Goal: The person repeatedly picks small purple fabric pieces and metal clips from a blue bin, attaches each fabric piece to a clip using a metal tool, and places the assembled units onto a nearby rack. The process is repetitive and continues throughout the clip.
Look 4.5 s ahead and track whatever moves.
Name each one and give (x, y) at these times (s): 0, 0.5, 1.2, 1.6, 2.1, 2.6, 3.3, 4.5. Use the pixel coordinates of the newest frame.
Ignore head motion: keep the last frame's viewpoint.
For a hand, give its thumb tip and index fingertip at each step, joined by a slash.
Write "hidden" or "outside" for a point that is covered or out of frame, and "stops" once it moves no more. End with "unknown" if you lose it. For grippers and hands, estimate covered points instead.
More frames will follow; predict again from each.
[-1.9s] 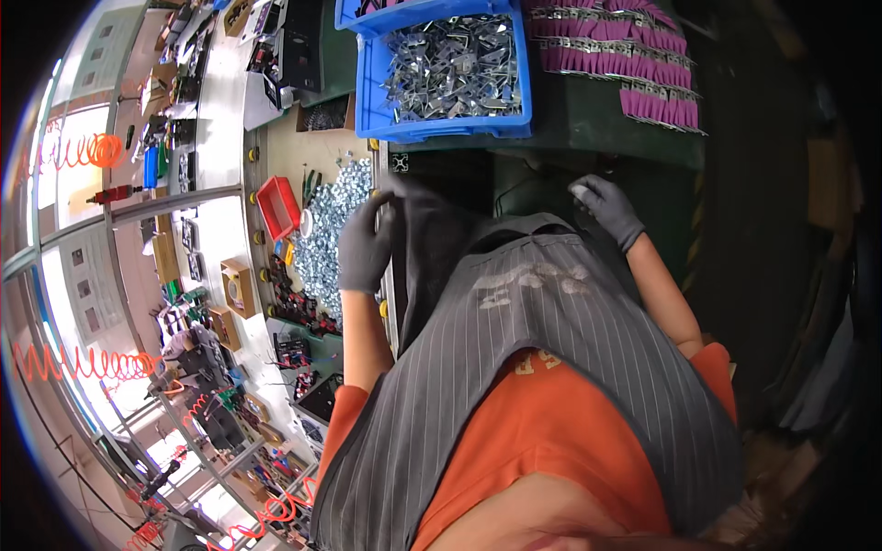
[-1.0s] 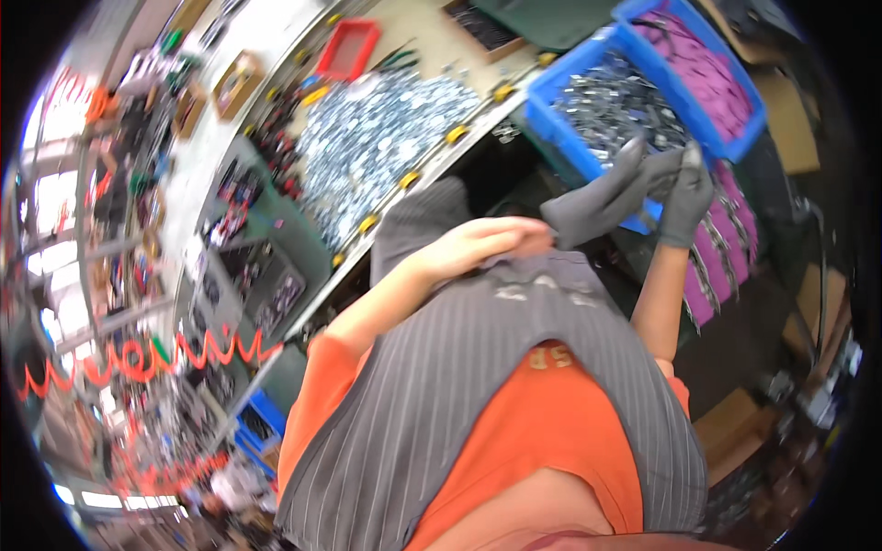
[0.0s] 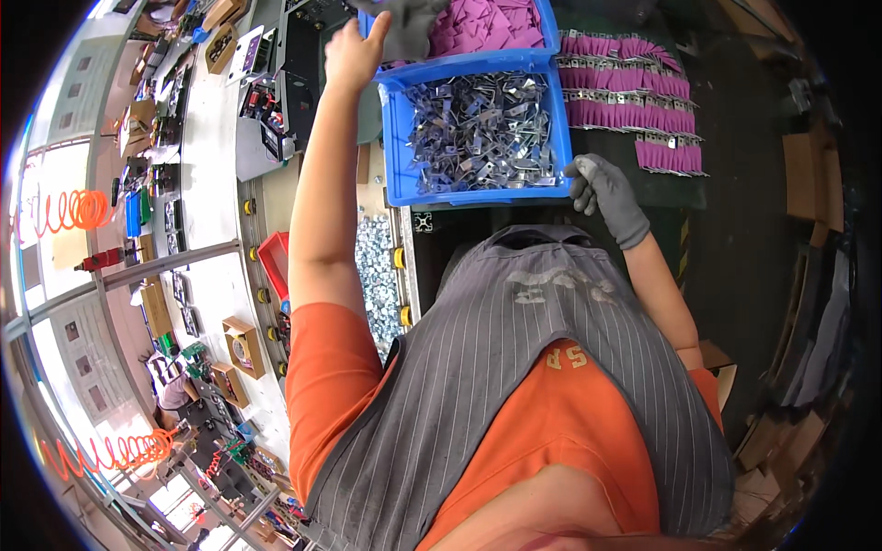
grey work glove: (400, 25) (416, 41) (430, 22) (527, 19) (518, 26) stops
bent metal bracket: hidden hidden (474, 160) (521, 153) (528, 144) (526, 125) (633, 98) (653, 112)
purple sleeve: hidden hidden hidden hidden hidden (448, 18) (569, 98) (596, 116)
left hand: (383, 21)/(367, 16) (493, 48)/(474, 46) (419, 49)/(399, 41) (508, 41)/(504, 41) (401, 12)/(398, 18) (429, 23)/(434, 31) (569, 128)/(574, 126) (588, 150)/(593, 141)
right hand: (584, 160)/(570, 173) (537, 160)/(533, 150) (492, 174)/(487, 171) (527, 153)/(516, 152) (520, 147)/(510, 153) (534, 125)/(515, 135) (663, 114)/(643, 103) (666, 125)/(641, 119)

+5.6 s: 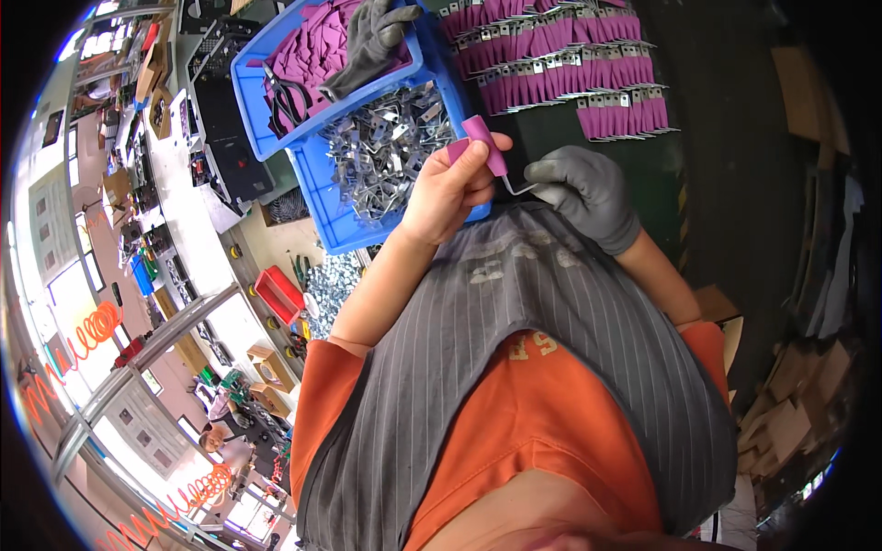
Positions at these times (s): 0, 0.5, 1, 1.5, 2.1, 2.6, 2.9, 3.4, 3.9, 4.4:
bent metal bracket: (502, 176) (501, 160) (585, 130) (573, 124) (573, 124) hidden hidden hidden hidden hidden
purple sleeve: (484, 143) (497, 153) (584, 127) (573, 125) (573, 125) hidden hidden hidden hidden hidden
bent metal bracket: hidden hidden hidden hidden hidden (486, 168) (485, 190) (497, 196) (485, 179) (470, 170)
purple sleeve: (458, 150) (479, 157) (359, 121) (404, 161) (402, 180) (417, 186) (437, 189) (452, 191) (451, 151) (465, 168)
left hand: (477, 141)/(507, 142) (487, 151)/(515, 155) (384, 120)/(389, 118) (418, 167)/(410, 165) (413, 178)/(404, 187) (456, 188)/(449, 160) (464, 189)/(467, 167) (462, 196)/(469, 175) (418, 162)/(434, 139) (464, 168)/(485, 168)
right hand: (537, 193)/(535, 174) (536, 180)/(536, 164) (593, 151)/(598, 135) (522, 150)/(523, 137) (500, 156)/(495, 142) (530, 158)/(525, 146) (528, 175)/(525, 152) (532, 173)/(524, 156) (537, 188)/(528, 179) (511, 187)/(506, 169)

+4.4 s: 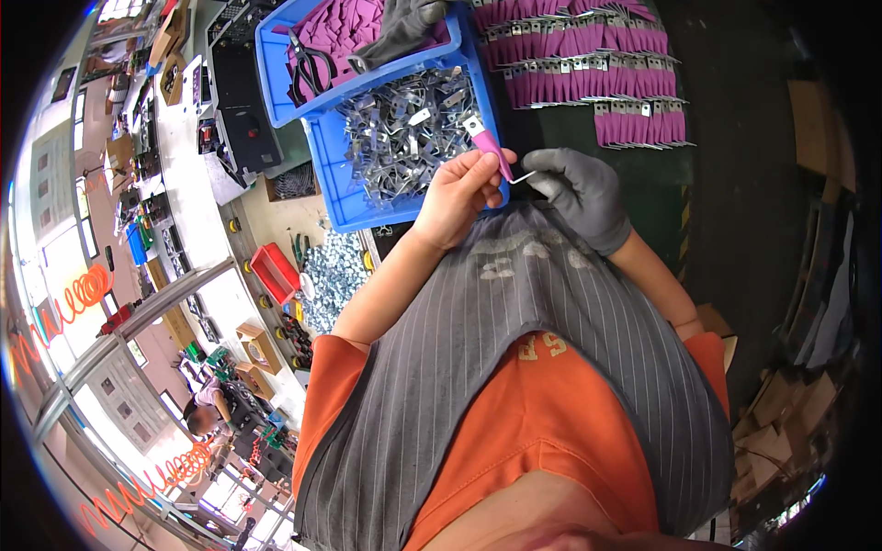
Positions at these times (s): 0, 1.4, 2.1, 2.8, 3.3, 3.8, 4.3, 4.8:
black scissors: (306, 63) (306, 63) (309, 56) (293, 39) (398, 6) stops
bent metal bracket: (496, 156) (581, 125) hidden hidden hidden hidden hidden hidden
purple sleeve: (492, 153) (582, 128) hidden hidden hidden hidden hidden hidden
left hand: (488, 154)/(509, 157) (432, 169)/(429, 167) (342, 72)/(310, 78) (310, 56)/(282, 54) (359, 26)/(358, 12) (330, 88)/(334, 46) (323, 82)/(320, 68) (279, 54)/(282, 51)
right hand: (536, 177)/(533, 159) (488, 169)/(470, 139) (481, 172)/(479, 155) (485, 169)/(481, 155) stops

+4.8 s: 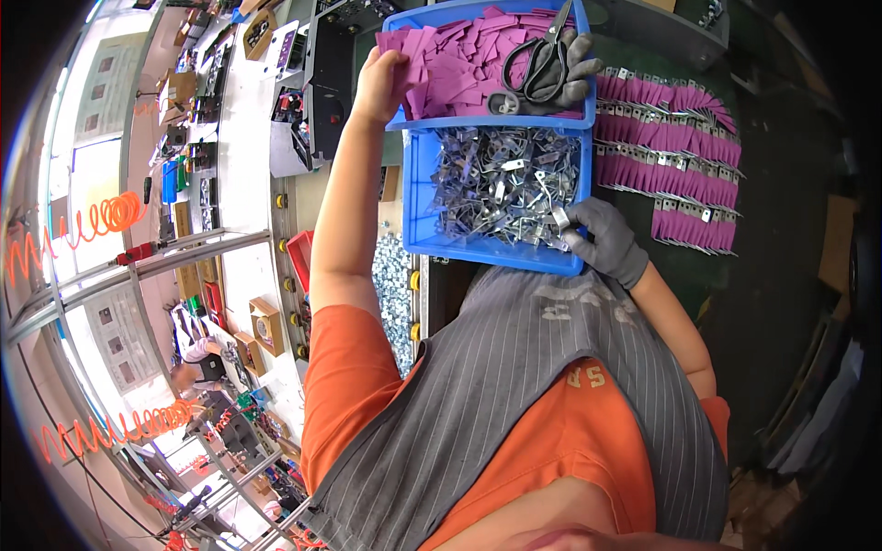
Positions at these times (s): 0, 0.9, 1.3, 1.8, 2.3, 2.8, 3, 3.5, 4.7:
bent metal bracket: (561, 218) (559, 216) (557, 216) (557, 213) (588, 189) (639, 243) (637, 262) (630, 261) (603, 290)
purple sleeve: hidden hidden hidden hidden hidden (567, 213) (574, 223) (573, 235) (582, 281)
purple sleeve: hidden hidden hidden hidden hidden (539, 205) (543, 214) (546, 223) (555, 267)
left hand: (400, 55)/(403, 53) (433, 50)/(437, 50) (447, 79)/(441, 59) (466, 83)/(464, 73) (449, 84)/(459, 89) (557, 223)/(573, 214) (560, 232)/(581, 224) (564, 238)/(582, 230) (571, 268)/(587, 257)
right hand: (570, 237)/(569, 223) (569, 236)/(567, 221) (566, 236)/(565, 222) (571, 234)/(568, 217) (613, 213)/(600, 198) (686, 276)/(666, 256) (688, 291)/(666, 275) (683, 284)/(659, 268) (637, 284)/(624, 271)

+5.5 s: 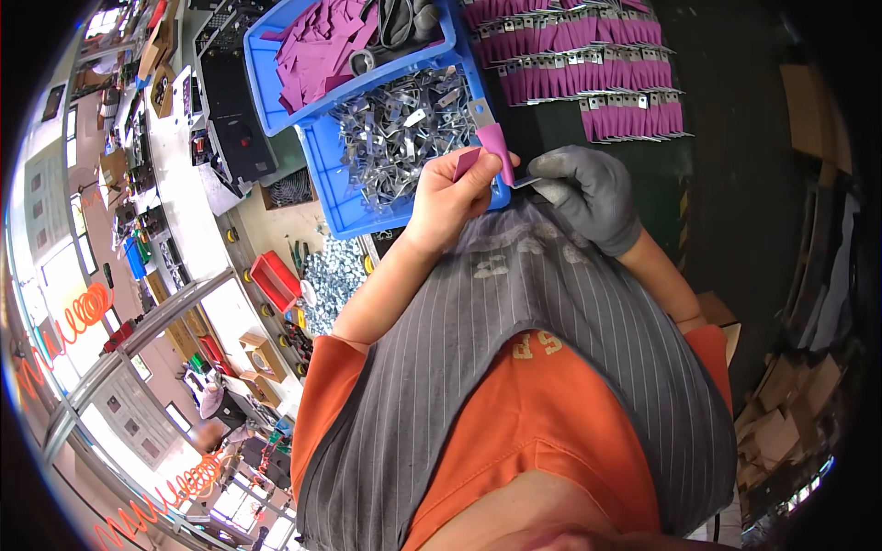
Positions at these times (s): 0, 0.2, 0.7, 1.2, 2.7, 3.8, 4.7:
bent metal bracket: (498, 152) (499, 151) (583, 124) hidden hidden hidden hidden
purple sleeve: (496, 150) (498, 149) (584, 127) hidden hidden hidden hidden
bent metal bracket: hidden hidden hidden (438, 130) (430, 185) (465, 208) (574, 122)
purple sleeve: (466, 163) (469, 159) (467, 152) hidden (395, 210) (450, 220) (573, 124)
left hand: (492, 156)/(513, 165) (488, 149)/(511, 154) (460, 137)/(499, 145) (432, 162)/(465, 166) (414, 216)/(417, 193) (466, 233)/(462, 213) (403, 192)/(395, 178)
right hand: (539, 185)/(541, 166) (541, 180)/(540, 162) (592, 145)/(593, 135) (454, 133)/(442, 123) (465, 130)/(446, 134) (482, 175)/(467, 172) (587, 144)/(590, 134)

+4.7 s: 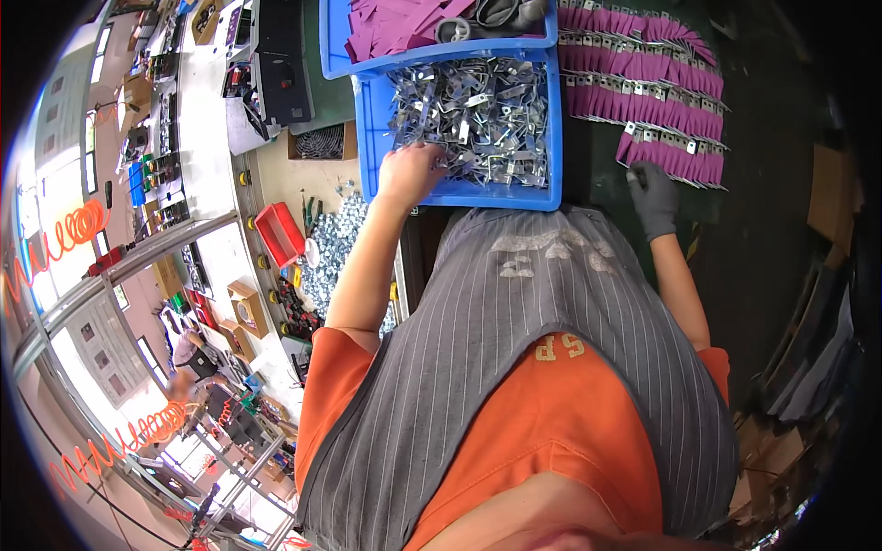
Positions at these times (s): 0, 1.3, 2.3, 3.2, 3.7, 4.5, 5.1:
bent metal bracket: hidden (510, 156) (571, 121) (572, 125) (545, 158) (559, 181) (548, 160)
purple sleeve: hidden hidden (514, 141) (523, 149) (525, 168) (546, 142) (545, 158)
left hand: (444, 171)/(439, 155) (440, 25)/(422, 13) (523, 169)/(514, 136) (530, 174)/(520, 143) (523, 181)/(524, 159) (531, 133)/(561, 129) (543, 158)/(559, 169)
right hand: (631, 172)/(635, 163) (533, 167)/(515, 152) (583, 128)/(604, 113) (582, 131)/(595, 111) (564, 178)/(559, 133) (586, 211)/(579, 193) (580, 195)/(584, 181)

